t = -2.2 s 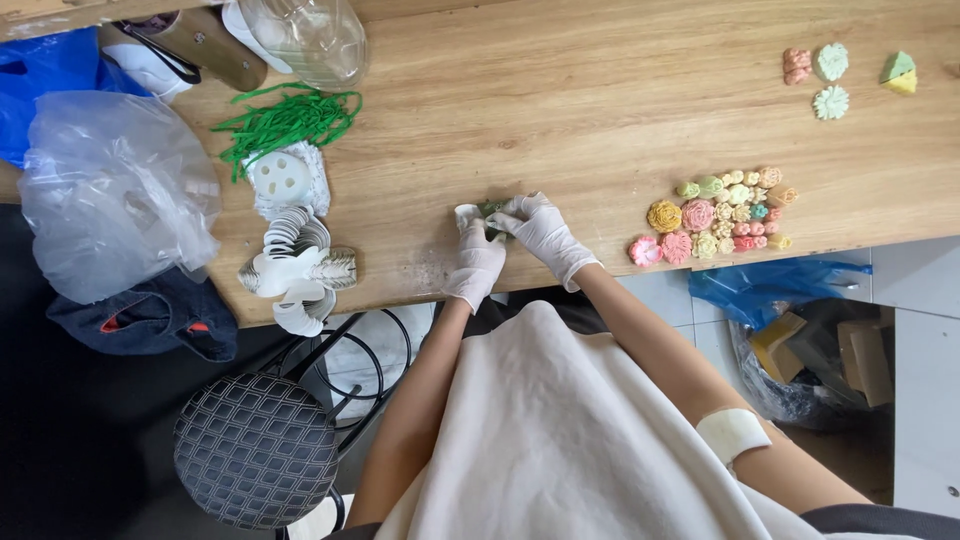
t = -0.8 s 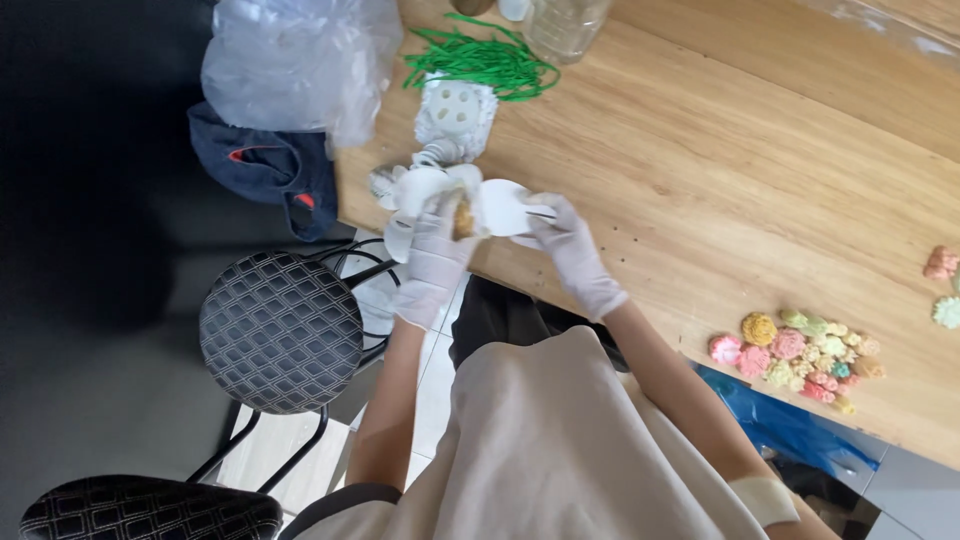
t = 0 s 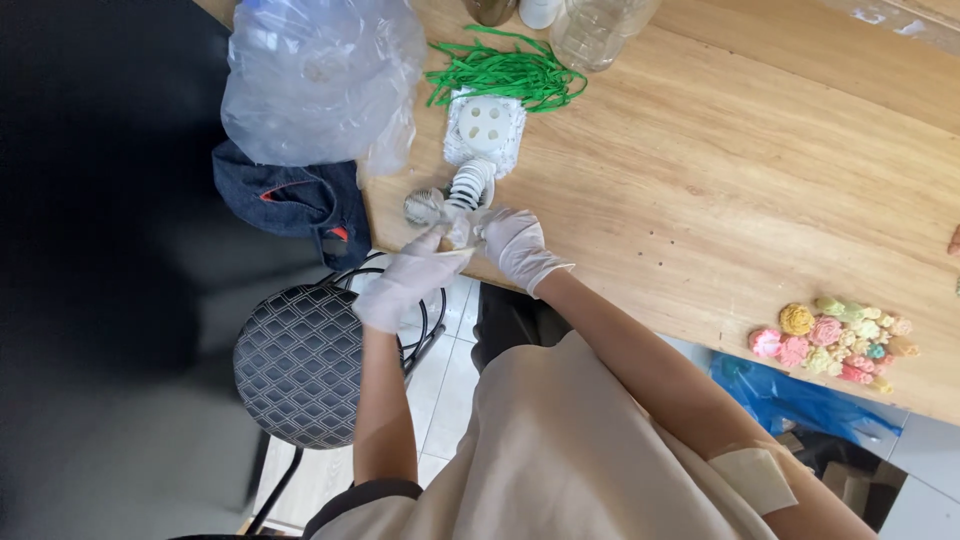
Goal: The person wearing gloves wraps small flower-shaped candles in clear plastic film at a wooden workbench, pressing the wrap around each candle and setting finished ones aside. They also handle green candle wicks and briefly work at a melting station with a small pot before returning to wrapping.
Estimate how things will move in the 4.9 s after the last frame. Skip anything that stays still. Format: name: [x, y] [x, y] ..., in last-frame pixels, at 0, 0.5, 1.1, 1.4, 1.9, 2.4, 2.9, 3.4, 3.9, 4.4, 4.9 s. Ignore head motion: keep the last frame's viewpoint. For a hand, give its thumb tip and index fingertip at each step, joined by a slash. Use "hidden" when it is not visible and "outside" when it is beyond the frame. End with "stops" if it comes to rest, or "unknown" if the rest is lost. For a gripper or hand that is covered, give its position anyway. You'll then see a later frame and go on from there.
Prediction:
small printed plastic bag: [454, 231] [529, 217] [739, 235] [783, 267] [828, 283] [790, 278] [924, 321] [887, 368] [893, 333] [798, 304] [793, 303]
orange flower candle: [447, 240] hidden hidden hidden hidden hidden [743, 247] [730, 296] [719, 331] [752, 331] [773, 335]
left hand: [465, 258]/[443, 228] [494, 185]/[554, 189] [728, 258]/[733, 229] [770, 281]/[776, 268] [787, 295]/[791, 282] [752, 279]/[751, 269] [904, 283]/[918, 260] [958, 338]/[949, 310] [908, 312]/[900, 275] [808, 273]/[793, 257] [801, 272]/[780, 260]
right hand: [476, 243]/[488, 226] [586, 239]/[593, 201] [763, 272]/[792, 246] [810, 285]/[825, 279] [848, 318]/[893, 302] [894, 310]/[916, 300] [959, 376]/outside [863, 382]/[841, 353] [845, 387]/[837, 353] [801, 359]/[846, 351] [829, 368]/[889, 351]

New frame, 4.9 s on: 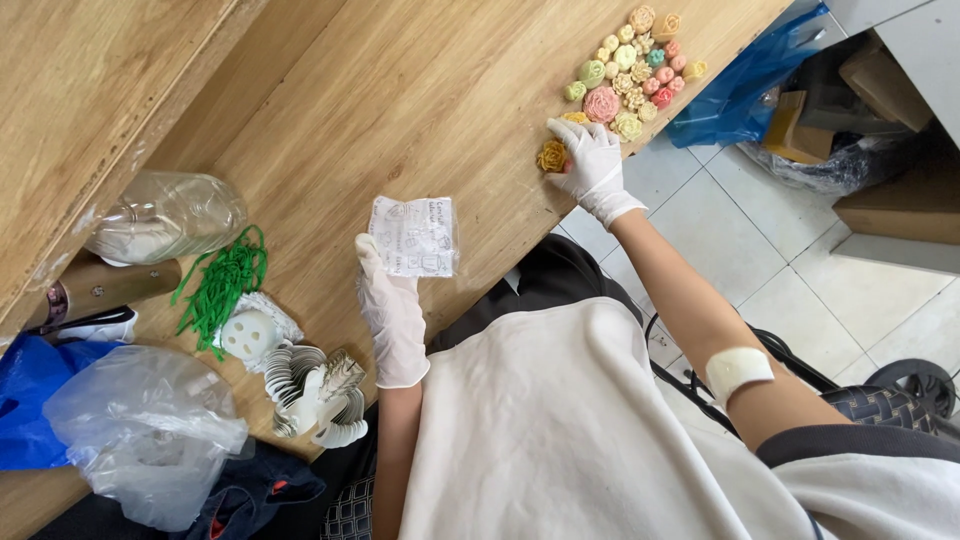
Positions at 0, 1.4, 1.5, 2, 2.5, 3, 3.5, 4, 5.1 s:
small printed plastic bag: [413, 237] [435, 238] [445, 196] [352, 284] [235, 305] [188, 292] [196, 288] [221, 313] [232, 310]
orange flower candle: [552, 156] [510, 160] stops
white round disc with holes: [249, 333] [249, 333] [249, 333] [249, 333] [249, 333] [222, 325] [201, 330] [195, 341] [194, 336]
left hand: [358, 246]/[380, 219] [369, 225]/[372, 224] [338, 246]/[375, 250] [318, 297]/[317, 283] [193, 373]/[157, 381] [127, 342]/[124, 339] [184, 353]/[127, 342] [162, 364]/[156, 348] [197, 347]/[154, 344]
right hand: [549, 176]/[550, 125] [445, 190]/[443, 193] [461, 159]/[458, 164] [378, 271]/[378, 265] [247, 305]/[249, 305] [203, 291]/[199, 295] [208, 286]/[204, 284] [224, 303]/[227, 299] [234, 301]/[233, 298]

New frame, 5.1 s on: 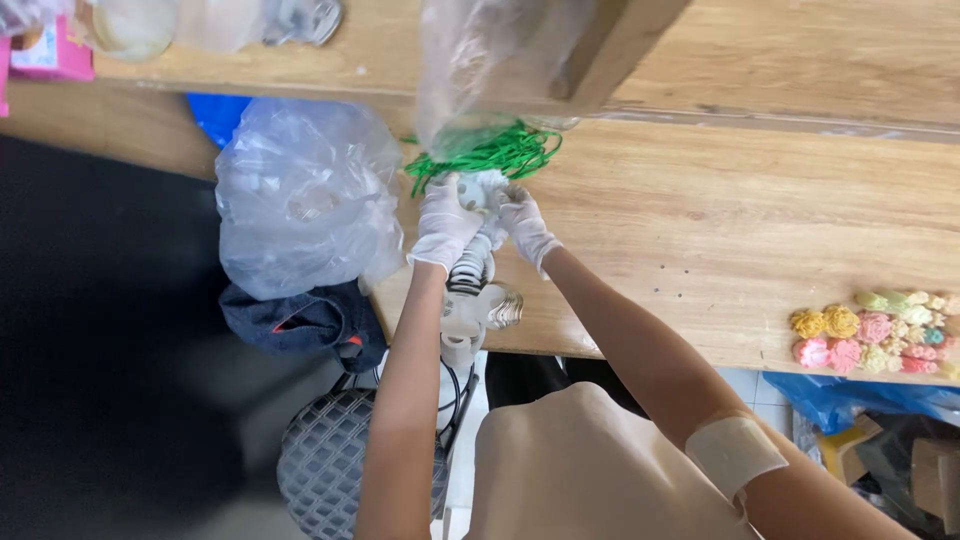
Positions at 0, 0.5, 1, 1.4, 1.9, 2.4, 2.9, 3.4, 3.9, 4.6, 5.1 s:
white round disc with holes: [470, 195] [472, 192] [512, 238] stops
green leaf-print paper gift box: hidden hidden outside outside outside [858, 354] [955, 411] [871, 446] [815, 386] [825, 374] [797, 363]
green ribbon: hidden hidden hidden hidden hidden [873, 326] [958, 382] outside [778, 317] [827, 282] [921, 370]
left hand: [486, 213]/[460, 176] [494, 208]/[451, 150] [770, 326]/[733, 253] [745, 345]/[734, 288] [792, 329]/[717, 209] [836, 376]/[808, 285] [896, 423]/[949, 351] [852, 435]/[859, 403] [805, 389]/[793, 341] [815, 359]/[812, 343] [777, 369]/[788, 336]
right hand: [497, 195]/[496, 191] [738, 318]/[701, 290] outside outside outside outside outside outside [878, 375]/[871, 359] [838, 353]/[838, 349] outside

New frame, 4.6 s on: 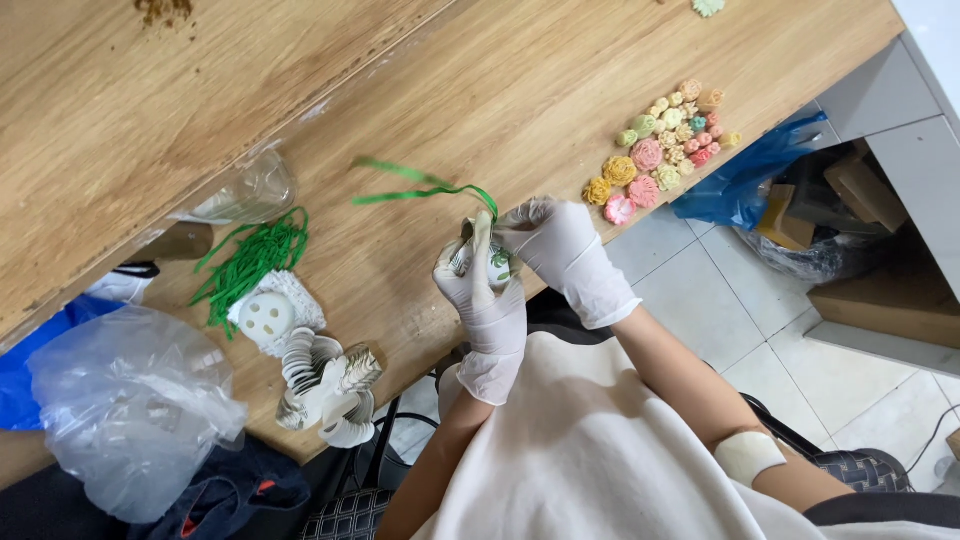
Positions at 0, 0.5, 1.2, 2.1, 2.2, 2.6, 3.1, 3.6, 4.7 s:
green leaf-print paper gift box: [489, 261] [509, 252] [410, 308] [316, 361] [313, 344] [409, 276] [478, 232] [491, 229] [468, 243]
green ribbon: [441, 187] [555, 208] [401, 172] [267, 185] hidden hidden hidden hidden hidden
left hand: [496, 247]/[484, 237] [517, 260]/[495, 232] [383, 308]/[383, 297] [349, 345]/[300, 353] [347, 333]/[295, 337] [440, 284]/[386, 233] [496, 243]/[466, 234] [491, 245]/[474, 228] [490, 243]/[473, 245]
right hand: [501, 233]/[508, 227] [613, 201]/[621, 198] [416, 211]/[423, 209] [296, 166]/[305, 179] [293, 181]/[305, 189] [432, 260]/[414, 248] [481, 236]/[483, 225] [482, 235]/[476, 218] [484, 241]/[478, 236]

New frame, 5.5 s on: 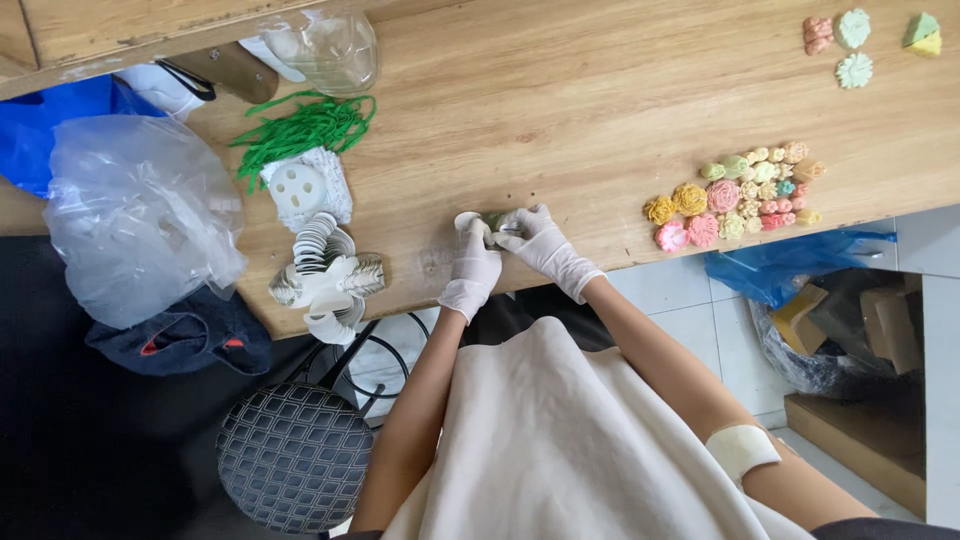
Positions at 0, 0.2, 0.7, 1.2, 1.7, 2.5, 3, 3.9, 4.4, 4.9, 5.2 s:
green leaf-print paper gift box: [492, 228] [503, 233] [483, 240] [331, 296] [304, 299] [289, 336] [303, 305] [308, 286] [305, 297] [312, 305] [312, 305]
small printed plastic bag: hidden [504, 234] [477, 244] [309, 308] [301, 307] [285, 350] [304, 315] [285, 299] [274, 290] [210, 313] [320, 261]
pale yellow flower candle: hidden [503, 234] [479, 245] [311, 310] [300, 309] [286, 354] hidden hidden hidden hidden hidden
left hand: [489, 250]/[487, 232] [487, 241]/[481, 219] [477, 243]/[470, 225] [320, 315]/[303, 293] [313, 324]/[289, 295] [296, 365]/[273, 340] [310, 327]/[297, 302] [276, 266]/[272, 260] [268, 297]/[261, 285] [200, 326]/[199, 298] [341, 271]/[328, 241]
right hand: [499, 240]/[508, 226] [530, 226]/[542, 212] [523, 242]/[508, 230] [370, 293]/[344, 275] [303, 331]/[297, 303] [302, 380]/[283, 339] [276, 337]/[278, 299] [301, 253]/[337, 261] [308, 309]/[316, 278] [290, 285]/[286, 252] [323, 281]/[303, 245]

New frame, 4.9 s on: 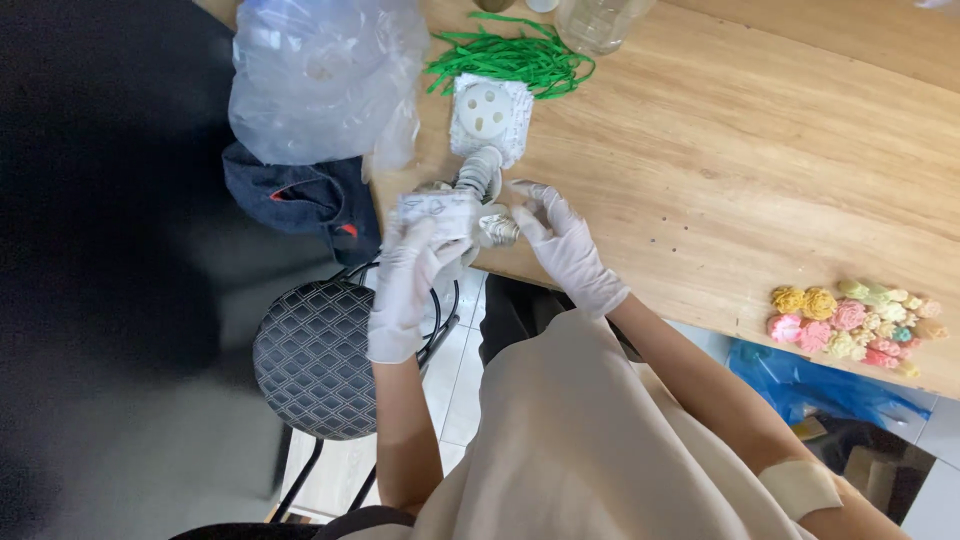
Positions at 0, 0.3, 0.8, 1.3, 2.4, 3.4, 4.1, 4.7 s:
small printed plastic bag: [437, 214] [588, 220] [721, 260] [794, 308] [954, 394] [822, 275] [698, 262] [632, 233]
pale yellow flower candle: hidden hidden hidden hidden [930, 382] [807, 319] [836, 303] [871, 285]
left hand: [429, 223]/[428, 195] [575, 234]/[565, 198] [710, 278]/[717, 249] [790, 319]/[801, 293] outside [827, 265]/[839, 199] [675, 246]/[672, 231] [605, 235]/[606, 230]
right hand: [513, 223]/[519, 189] [616, 247]/[638, 209] [830, 289]/[872, 265] [937, 350]/outside [931, 395]/[931, 357] [795, 328]/[816, 304] [838, 260]/[849, 229] [667, 229]/[655, 236]

